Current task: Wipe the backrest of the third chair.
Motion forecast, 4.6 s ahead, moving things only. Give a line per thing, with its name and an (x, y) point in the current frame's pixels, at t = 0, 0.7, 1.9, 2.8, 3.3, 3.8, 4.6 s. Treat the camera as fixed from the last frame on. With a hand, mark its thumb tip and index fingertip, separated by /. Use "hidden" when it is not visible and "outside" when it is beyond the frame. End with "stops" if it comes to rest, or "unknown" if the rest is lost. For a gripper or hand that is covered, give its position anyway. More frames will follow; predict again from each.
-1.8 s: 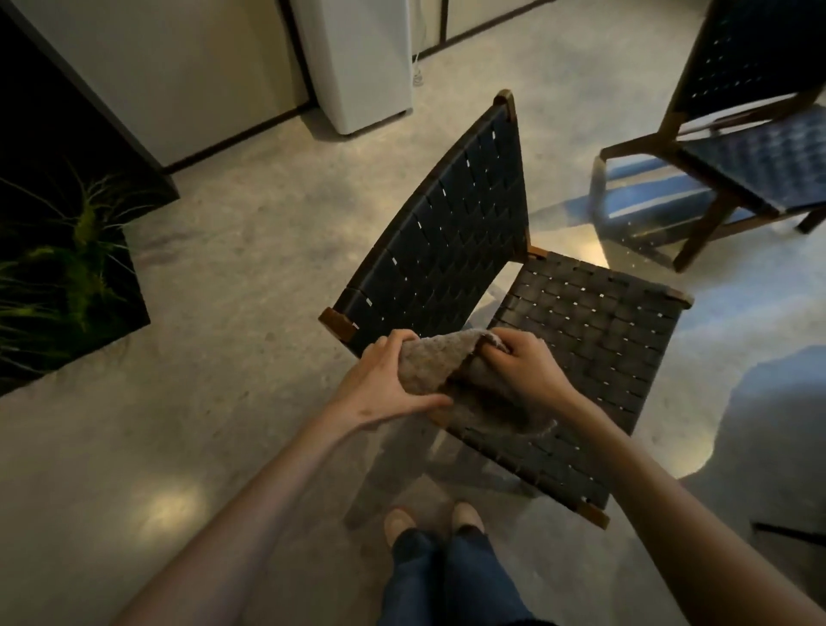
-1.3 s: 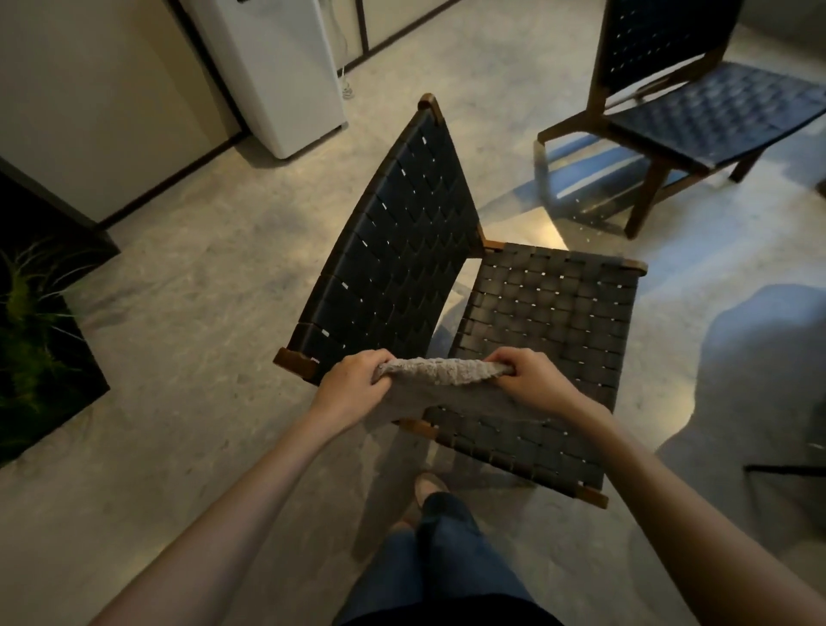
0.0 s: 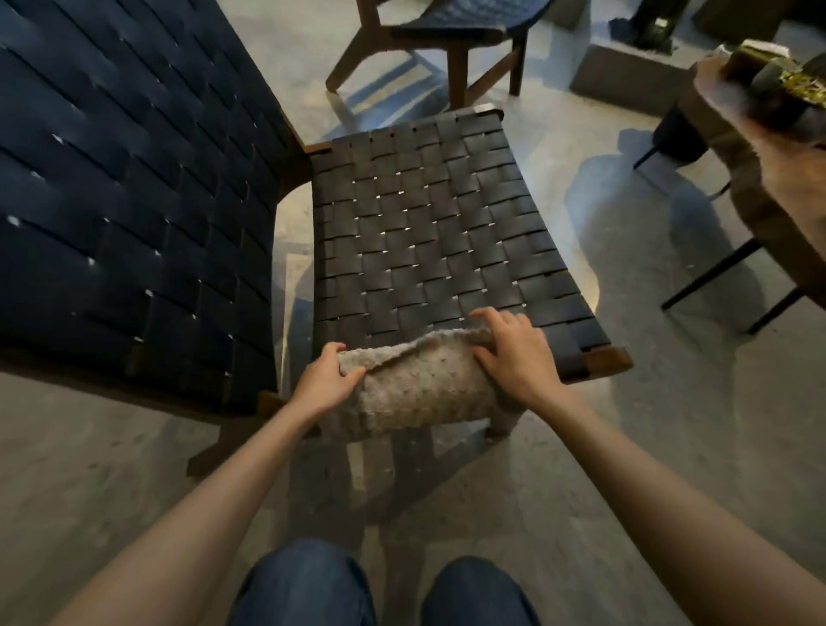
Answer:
gray fluffy cloth: (418, 382) (440, 386) (588, 376) (555, 384) (511, 396) (408, 395) (459, 371)
left hand: (364, 366)/(346, 343) (423, 410)/(432, 360) (449, 411)/(464, 368) (430, 412)/(453, 374) (368, 428)/(395, 383) (286, 459)/(270, 461) (350, 420)/(355, 414)
right hand: (473, 345)/(470, 316) (479, 404)/(468, 363) (581, 368)/(605, 341) (533, 379)/(571, 362) (445, 411)/(487, 382) (383, 429)/(348, 404) (437, 414)/(425, 372)

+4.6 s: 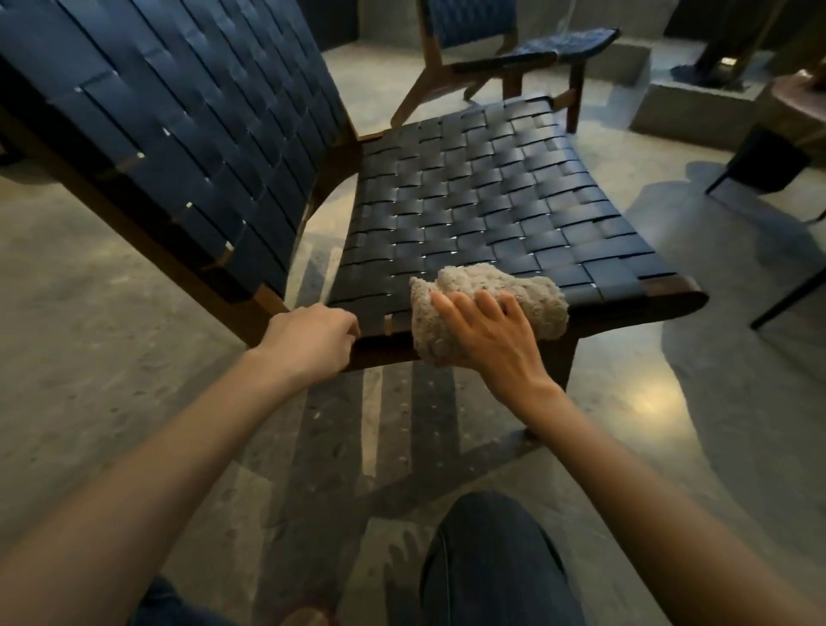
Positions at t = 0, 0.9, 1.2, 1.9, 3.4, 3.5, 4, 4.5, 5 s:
gray fluffy cloth: (485, 299) (565, 435) (566, 430) (544, 364) (538, 415) (539, 403) (542, 371) (482, 361) (340, 372)
left hand: (354, 329)/(362, 332) (550, 395)/(541, 380) (555, 446)/(574, 396) (521, 365)/(504, 355) (538, 415)/(531, 409) (538, 401)/(529, 394) (532, 358)/(526, 362) (470, 352)/(464, 354) (318, 370)/(319, 377)
right hand: (457, 355)/(445, 294) (555, 403)/(588, 363) (593, 424)/(598, 391) (591, 352)/(601, 346) (558, 419)/(550, 397) (564, 411)/(553, 383) (568, 360)/(579, 345) (497, 352)/(515, 345) (362, 358)/(370, 357)

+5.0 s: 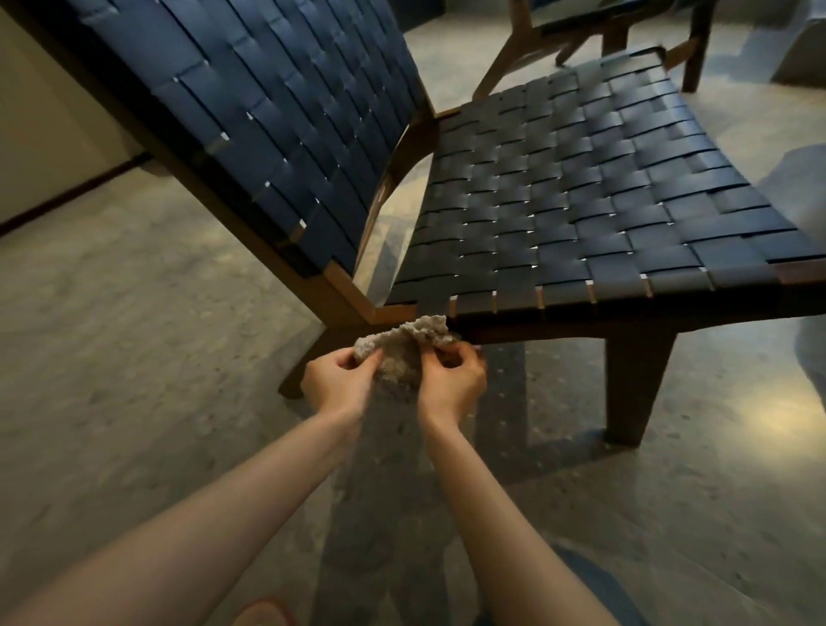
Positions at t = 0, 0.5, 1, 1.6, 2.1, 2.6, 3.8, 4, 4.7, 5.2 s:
gray fluffy cloth: (401, 351) (310, 347) (355, 346) (319, 355) (297, 391) (323, 339) (228, 212) (162, 148) outside (181, 166)
left hand: (381, 347)/(381, 354) (288, 350)/(278, 339) (335, 335)/(336, 307) (311, 361)/(310, 330) (291, 387)/(293, 359) (326, 350)/(304, 311) (218, 197)/(205, 171) (149, 129)/(139, 106) outside (169, 166)/(172, 146)
right hand: (424, 339)/(431, 338) (341, 365)/(343, 365) (354, 351)/(392, 344) (325, 374)/(340, 365) (300, 400)/(306, 384) (343, 371)/(342, 363) (236, 199)/(256, 165) (172, 126)/(184, 80) outside (191, 144)/(175, 86)

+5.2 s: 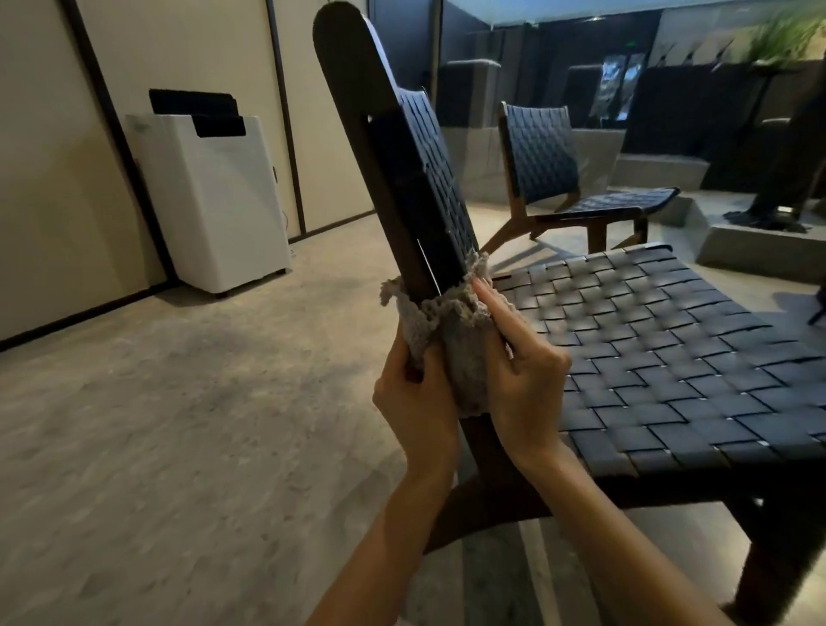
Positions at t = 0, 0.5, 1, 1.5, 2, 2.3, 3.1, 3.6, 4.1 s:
gray fluffy cloth: (452, 336) (496, 439) (473, 379) (371, 108) (402, 207) (462, 347) (507, 466) (618, 391) outside
left hand: (428, 333)/(423, 315) (473, 434)/(471, 427) (436, 370)/(451, 368) (333, 82)/(346, 89) (385, 186)/(370, 168) (449, 333)/(423, 313) (498, 465)/(468, 446) (587, 412)/(556, 365) outside
right hand: (481, 321)/(490, 278) (521, 432)/(530, 396) (502, 374)/(515, 339) (402, 62)/(397, 59) (433, 171)/(438, 133) (494, 317)/(489, 288) (521, 441)/(533, 417) (647, 350)/(648, 331) outside

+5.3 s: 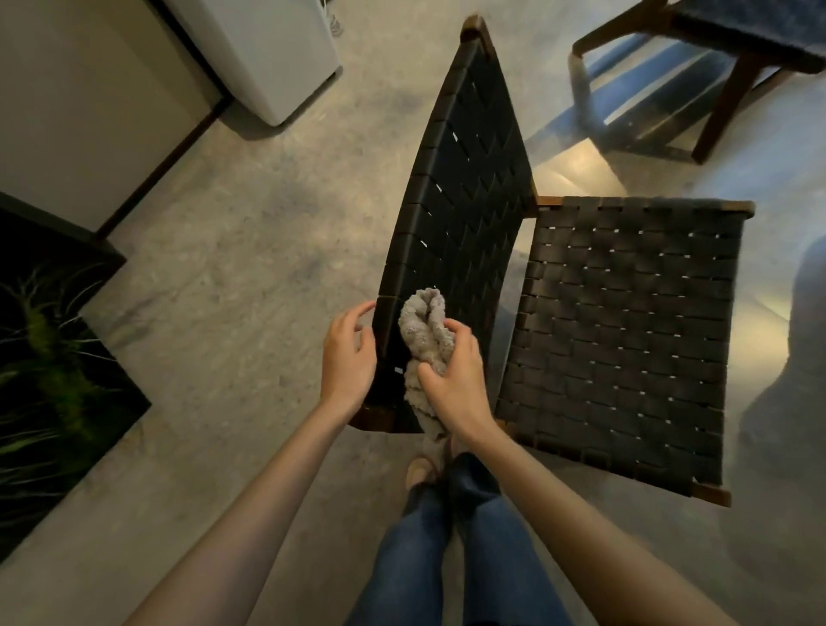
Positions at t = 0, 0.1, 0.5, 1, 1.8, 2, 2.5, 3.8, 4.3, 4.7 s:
gray fluffy cloth: (426, 346) (409, 348) (422, 351) (438, 351) (483, 373) (480, 377) (421, 296) (439, 205) (492, 265) (494, 276)
left hand: (368, 322)/(371, 297) (370, 320)/(372, 295) (393, 323)/(389, 287) (413, 321)/(411, 279) (422, 331)/(429, 295) (421, 329)/(428, 294) (395, 295)/(397, 259) (412, 220)/(410, 188) (445, 195)/(446, 150) (447, 196)/(448, 151)
right hand: (418, 362)/(440, 315) (382, 366)/(415, 315) (413, 355)/(438, 328) (436, 351)/(445, 327) (484, 375)/(495, 371) (484, 379)/(490, 371) (409, 307)/(419, 273) (426, 216)/(432, 184) (490, 267)/(503, 257) (496, 279)/(503, 273)

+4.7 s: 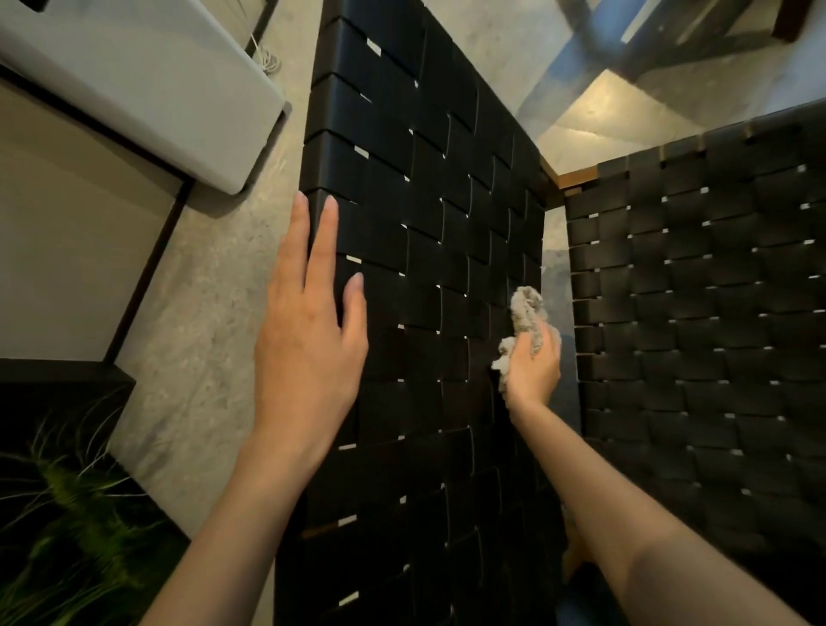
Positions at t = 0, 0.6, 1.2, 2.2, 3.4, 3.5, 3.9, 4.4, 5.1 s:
gray fluffy cloth: (523, 328) (404, 189) (374, 146) (426, 93) (445, 58) outside (485, 107) (346, 62) (277, 622)
left hand: (365, 275)/(332, 192) (326, 261)/(301, 196) (333, 194)/(310, 128) (351, 126)/(324, 51) (373, 93)/(364, 16) (373, 102)/(364, 16) (367, 83)/(354, 3) (340, 238)/(290, 167) outside
right hand: (527, 335)/(536, 318) (392, 214)/(401, 160) (367, 164)/(365, 100) (417, 106)/(424, 47) (447, 65)/(452, 13) outside (488, 96)/(493, 64) (347, 107)/(306, 42) outside

